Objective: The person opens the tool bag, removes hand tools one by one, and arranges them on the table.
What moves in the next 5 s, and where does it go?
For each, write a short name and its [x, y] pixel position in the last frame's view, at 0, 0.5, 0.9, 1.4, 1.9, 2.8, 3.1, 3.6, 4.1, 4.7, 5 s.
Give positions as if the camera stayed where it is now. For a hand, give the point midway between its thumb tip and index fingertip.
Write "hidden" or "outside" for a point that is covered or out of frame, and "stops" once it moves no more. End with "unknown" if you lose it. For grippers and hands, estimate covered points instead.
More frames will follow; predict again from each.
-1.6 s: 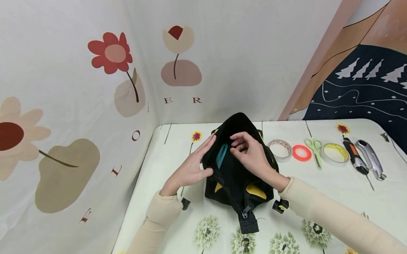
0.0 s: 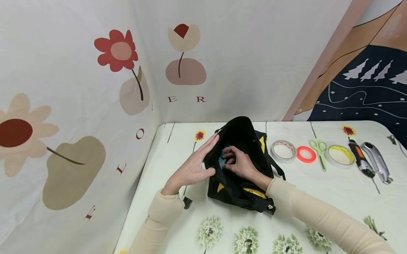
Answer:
teal utility knife: [223, 162] [225, 165] [229, 169] [233, 166] [234, 164] [238, 155] [241, 154] [247, 150] [266, 146] [292, 147] [309, 146]
right hand: [218, 159] [219, 158] [222, 159] [225, 157] [226, 156] [231, 147] [233, 146] [240, 141] [261, 136] [287, 137] [304, 135]

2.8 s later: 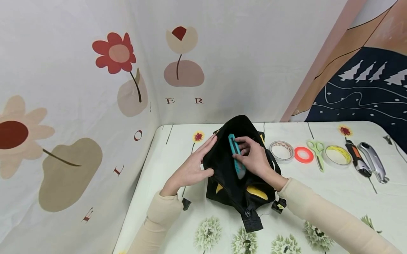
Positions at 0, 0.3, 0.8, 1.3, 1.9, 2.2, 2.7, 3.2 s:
teal utility knife: [237, 156] [239, 154] [245, 151] [264, 146] [290, 148] [306, 146] [330, 146] [350, 148]
right hand: [229, 148] [231, 147] [238, 142] [258, 137] [285, 137] [301, 136] [325, 135] [346, 138]

